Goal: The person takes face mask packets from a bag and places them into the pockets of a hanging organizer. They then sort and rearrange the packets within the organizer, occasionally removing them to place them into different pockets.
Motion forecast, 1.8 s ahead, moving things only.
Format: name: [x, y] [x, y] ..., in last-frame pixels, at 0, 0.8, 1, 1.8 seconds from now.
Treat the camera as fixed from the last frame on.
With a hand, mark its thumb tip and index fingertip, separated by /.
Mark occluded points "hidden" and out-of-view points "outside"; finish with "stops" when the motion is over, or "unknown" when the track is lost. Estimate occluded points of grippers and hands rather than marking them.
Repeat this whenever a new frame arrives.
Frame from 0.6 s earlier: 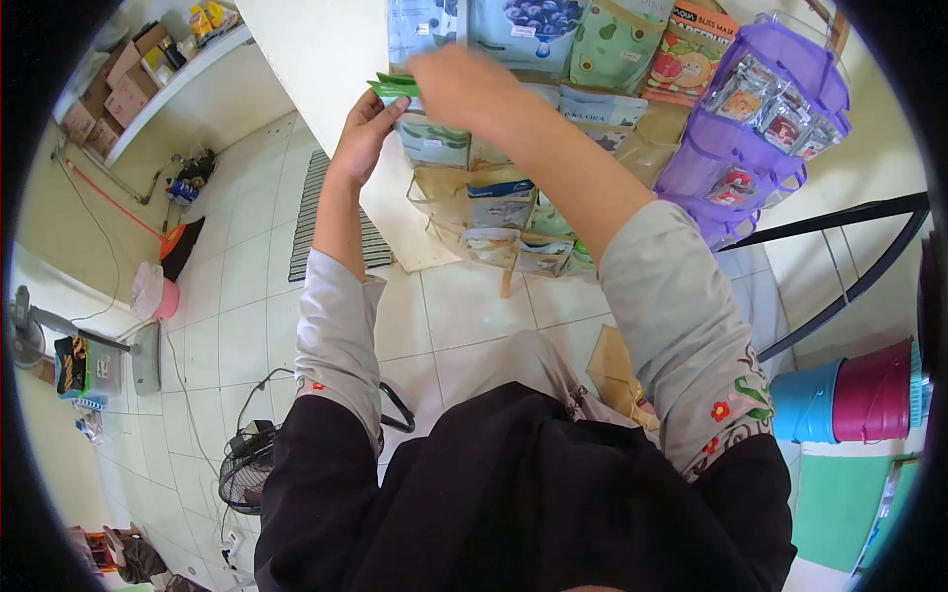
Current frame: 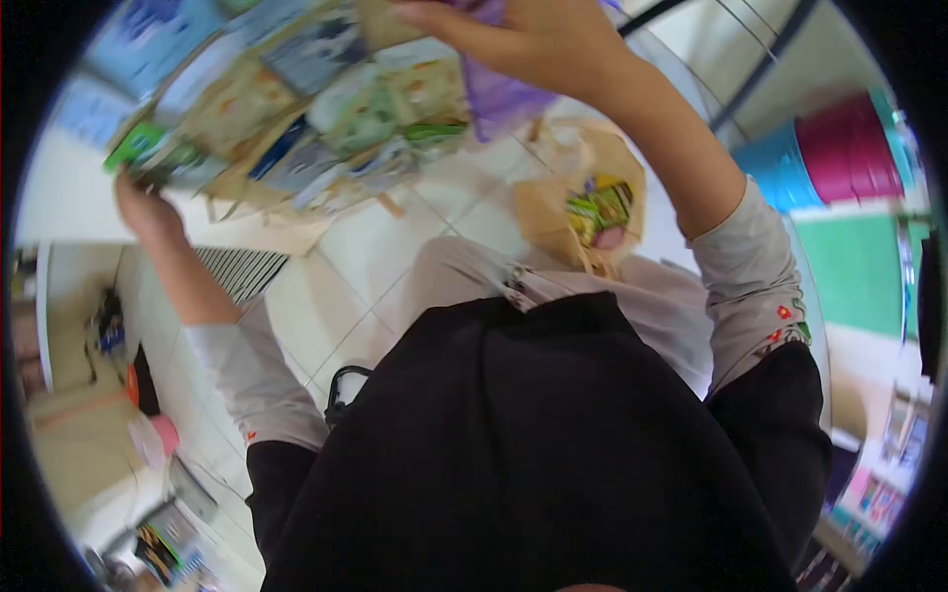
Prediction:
beige tote bag: [581, 200] [595, 201] [595, 194] [599, 215]
left hand: [121, 171]/[131, 159] [570, 227]/[563, 214] [557, 215]/[556, 206] [539, 232]/[550, 209]
right hand: [428, 35]/[414, 4] [598, 212]/[593, 195] [583, 214]/[580, 191] [618, 221]/[618, 203]

